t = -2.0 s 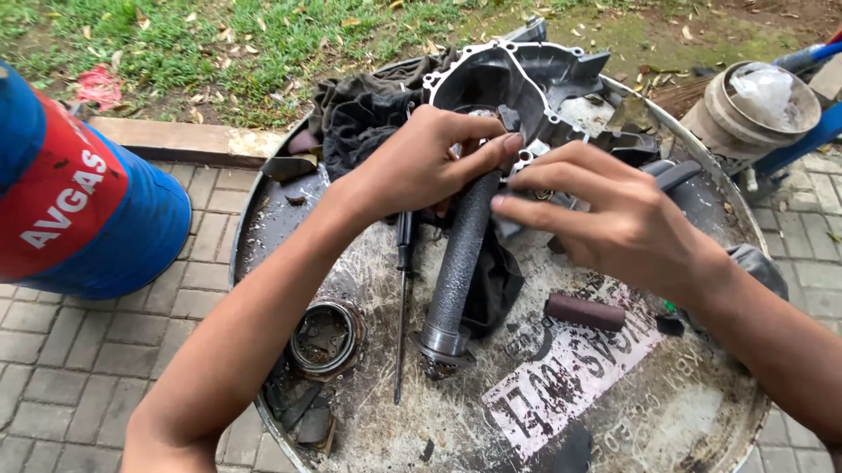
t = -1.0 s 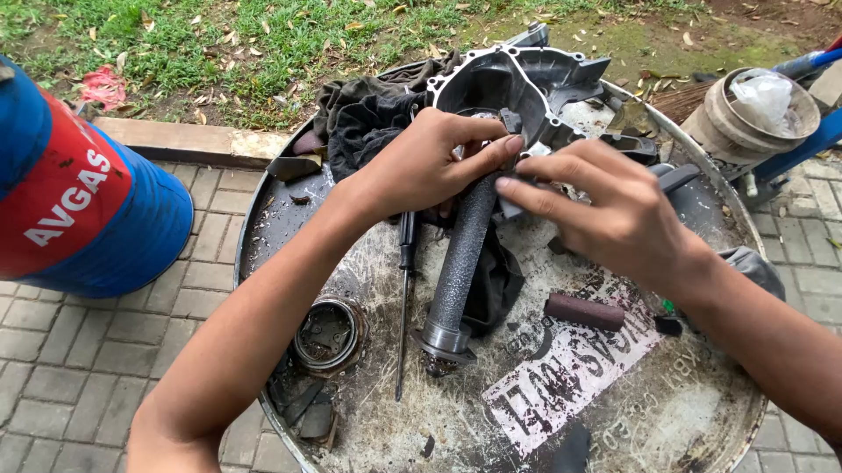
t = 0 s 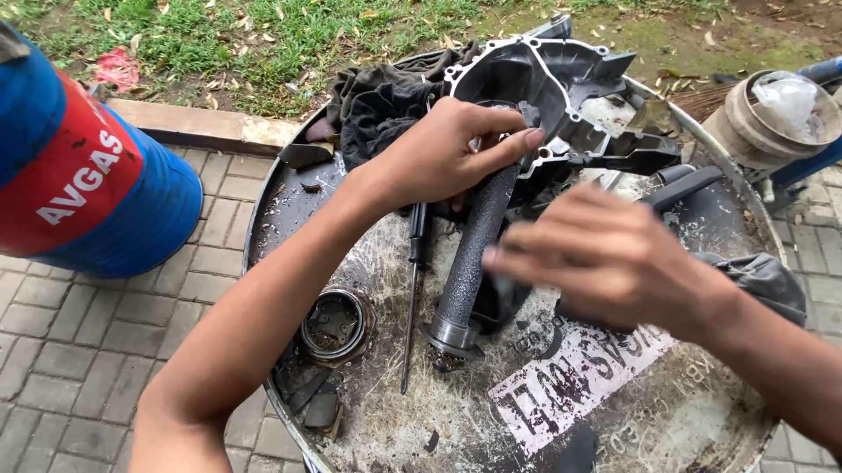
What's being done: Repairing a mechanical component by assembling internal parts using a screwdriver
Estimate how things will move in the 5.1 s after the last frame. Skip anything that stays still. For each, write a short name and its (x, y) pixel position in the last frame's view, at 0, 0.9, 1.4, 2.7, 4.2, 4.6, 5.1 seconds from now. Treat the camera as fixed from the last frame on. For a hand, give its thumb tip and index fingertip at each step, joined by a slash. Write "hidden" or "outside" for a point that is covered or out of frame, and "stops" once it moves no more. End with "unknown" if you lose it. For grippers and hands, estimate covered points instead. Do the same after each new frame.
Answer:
dark gray metal shaft with flanged end: (478, 243) (470, 235) (473, 235) (471, 240) (466, 258) (474, 232) (466, 260)
small folded piece of gray sandpaper: (522, 222) (525, 226) (550, 204) (489, 213) hidden (453, 275) (465, 228)
left hand: (539, 141)/(488, 155) (532, 136)/(494, 156) (538, 138)/(508, 157) stops
right hand: (525, 264)/(490, 257) (532, 238)/(532, 206) (571, 190)/(572, 174) (516, 232)/(487, 231) (493, 230)/(457, 239) (478, 258)/(443, 276) (490, 235)/(446, 250)

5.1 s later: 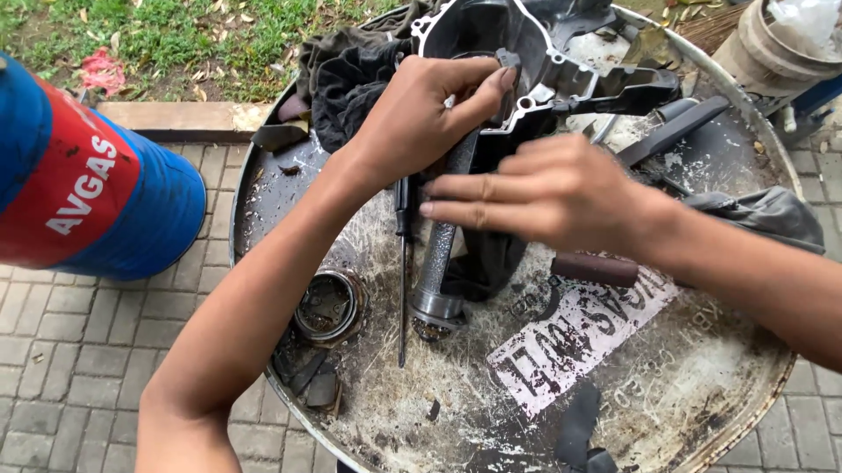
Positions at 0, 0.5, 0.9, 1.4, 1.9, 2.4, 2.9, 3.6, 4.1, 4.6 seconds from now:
dark gray metal shaft with flanged end: (447, 229) (453, 199) (452, 184) (451, 200) (450, 199) (446, 211) (452, 197) (447, 200) stops
small folded piece of gray sandpaper: (441, 196) hidden hidden hidden hidden hidden hidden (443, 197) (437, 194) (447, 162)
left hand: (506, 79)/(478, 115) (510, 81)/(480, 118) (507, 82)/(480, 117) (509, 79)/(485, 115) (508, 83)/(493, 117) (508, 82)/(483, 119) (521, 87)/(480, 122) (522, 92)/(476, 124) (528, 94)/(451, 109) (537, 104)/(466, 101)
right hand: (470, 200)/(422, 221) (454, 256)/(416, 258) (456, 228)/(420, 238) (451, 265)/(417, 265) (452, 231)/(419, 246) (466, 191)/(438, 202) (452, 243)/(413, 261) (465, 210)/(434, 211) (465, 189)/(437, 197) (471, 168)/(446, 166)

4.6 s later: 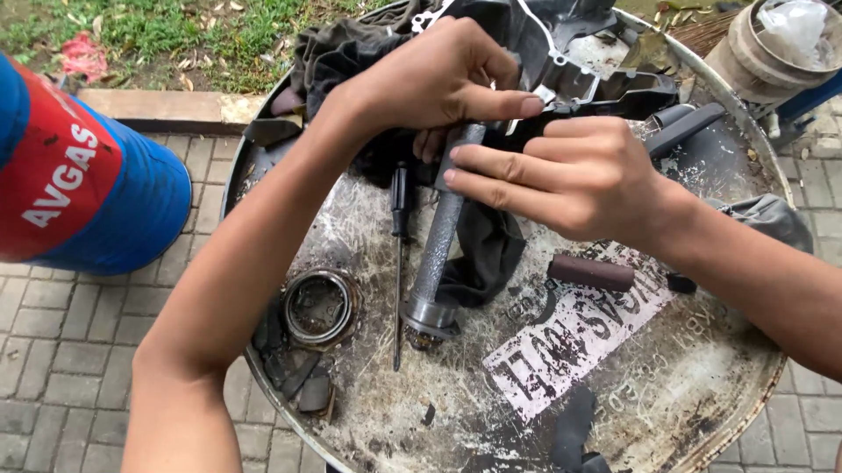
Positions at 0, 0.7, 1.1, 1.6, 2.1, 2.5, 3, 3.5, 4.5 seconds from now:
dark gray metal shaft with flanged end: (449, 208) (450, 207) (452, 204) (451, 205) (459, 185) (452, 202) (457, 188) (454, 198) (449, 213)
small folded piece of gray sandpaper: (451, 164) (448, 161) (448, 157) (444, 162) (431, 218) (421, 261) hidden hidden hidden
right hand: (476, 172)/(450, 169) (483, 163)/(449, 163) (497, 175)/(443, 173) (492, 162)/(444, 163) (475, 221)/(420, 224) (458, 267)/(410, 270) (466, 241)/(413, 240) (466, 222)/(415, 233) (481, 185)/(432, 189)

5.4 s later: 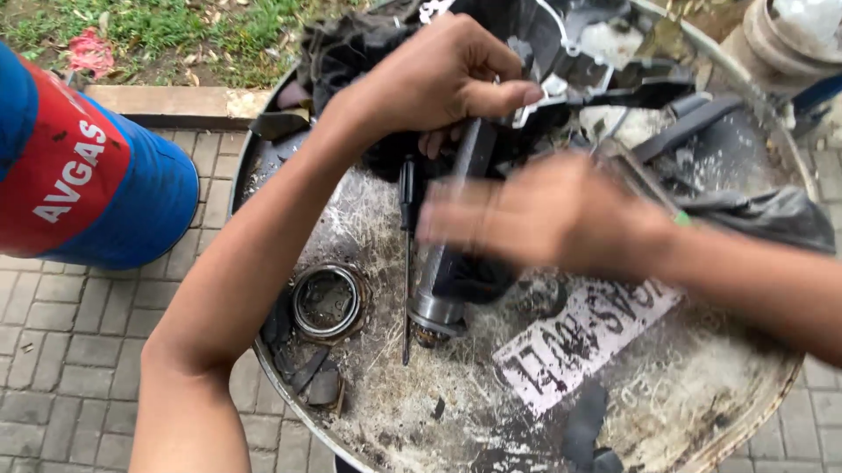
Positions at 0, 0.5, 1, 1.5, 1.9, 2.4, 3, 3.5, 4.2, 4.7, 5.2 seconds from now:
dark gray metal shaft with flanged end: (468, 177) (467, 178) (453, 220) (463, 190) (464, 194) (450, 227) (463, 192) (464, 187) (461, 192) (463, 190) (467, 174)
small folded piece of gray sandpaper: hidden hidden hidden hidden hidden hidden (424, 261) (434, 209) (423, 256) (424, 256) (438, 194)
right hand: (475, 210)/(422, 233) (468, 231)/(429, 221) (469, 208)/(432, 209) (449, 256)/(409, 257) (468, 259)/(415, 259) (486, 198)/(432, 197) (474, 280)/(423, 280) (482, 228)/(434, 242) (468, 261)/(424, 270) (473, 257)/(427, 266) (492, 219)/(437, 228)

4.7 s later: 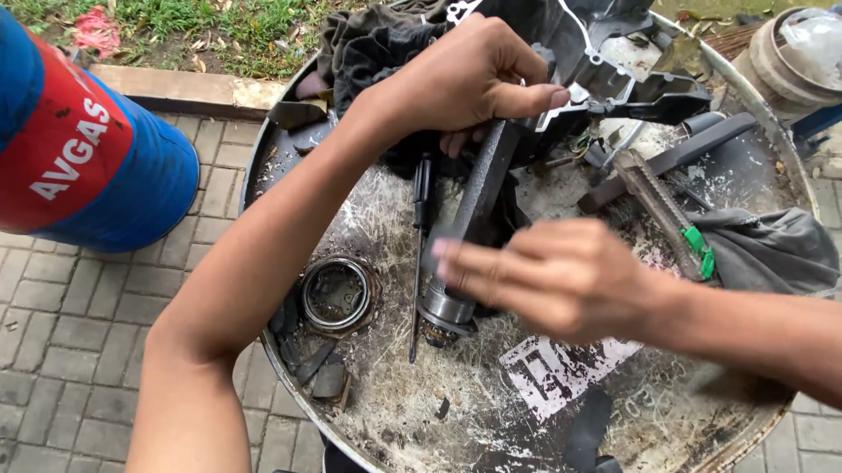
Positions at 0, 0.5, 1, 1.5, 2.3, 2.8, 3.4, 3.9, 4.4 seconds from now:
dark gray metal shaft with flanged end: (482, 192) (486, 176) (483, 191) (484, 186) (476, 205) (483, 193) (481, 194) (472, 203) (483, 187)
small folded piece of gray sandpaper: (441, 254) (459, 193) (448, 232) (452, 231) (470, 176) (444, 256) (439, 258) (466, 185) hidden
right hand: (489, 258)/(443, 264) (511, 221)/(456, 227) (494, 235)/(448, 248) (484, 240)/(445, 250) (498, 213)/(466, 207) (489, 267)/(444, 261) (482, 259)/(442, 272) (504, 214)/(461, 219) (492, 230)/(449, 246)

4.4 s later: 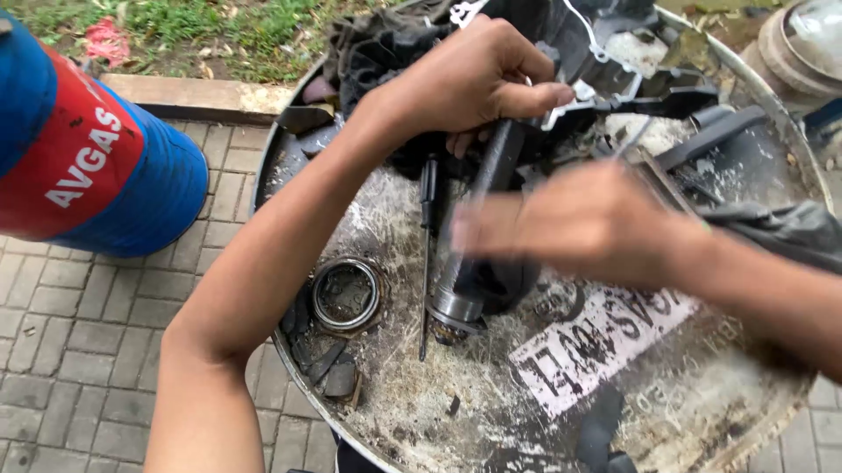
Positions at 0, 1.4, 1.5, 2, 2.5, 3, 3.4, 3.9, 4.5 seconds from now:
small folded piece of gray sandpaper: hidden (498, 222) (491, 228) (493, 247) (468, 267) (468, 273) (469, 262) (472, 255) (517, 162)
right hand: (500, 227)/(456, 244) (510, 234)/(510, 219) (496, 242)/(491, 236) (476, 270)/(458, 258) (468, 274)/(452, 262) (464, 284)/(449, 271) (456, 269)/(453, 266) (457, 263)/(465, 262) (533, 189)/(499, 173)

